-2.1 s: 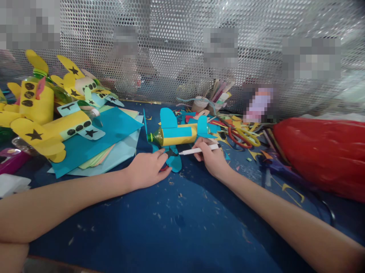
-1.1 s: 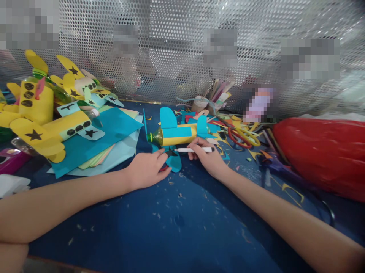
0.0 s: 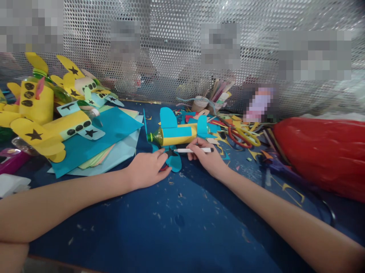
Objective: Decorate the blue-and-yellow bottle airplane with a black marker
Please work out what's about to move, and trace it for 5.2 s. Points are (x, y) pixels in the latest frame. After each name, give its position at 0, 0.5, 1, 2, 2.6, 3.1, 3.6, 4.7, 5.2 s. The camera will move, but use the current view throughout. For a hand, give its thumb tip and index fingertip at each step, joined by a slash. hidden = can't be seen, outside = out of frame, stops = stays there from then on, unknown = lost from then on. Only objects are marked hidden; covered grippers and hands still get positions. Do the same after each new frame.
white-barreled black marker: (194, 150) (194, 150) (196, 149) (196, 150) (196, 150) (196, 150) (195, 150) (219, 136) (219, 137)
left hand: (168, 167)/(164, 158) (168, 167)/(164, 158) (168, 167)/(164, 158) (168, 167)/(164, 158) (168, 167)/(164, 158) (168, 167)/(164, 158) (167, 167)/(164, 158) (171, 165)/(171, 152) (181, 134)/(190, 120)
right hand: (188, 145)/(191, 149) (187, 145)/(191, 150) (189, 145)/(192, 150) (189, 145)/(192, 150) (190, 145)/(192, 150) (190, 145)/(193, 150) (190, 144)/(192, 150) (210, 129)/(210, 128) (211, 128)/(209, 129)

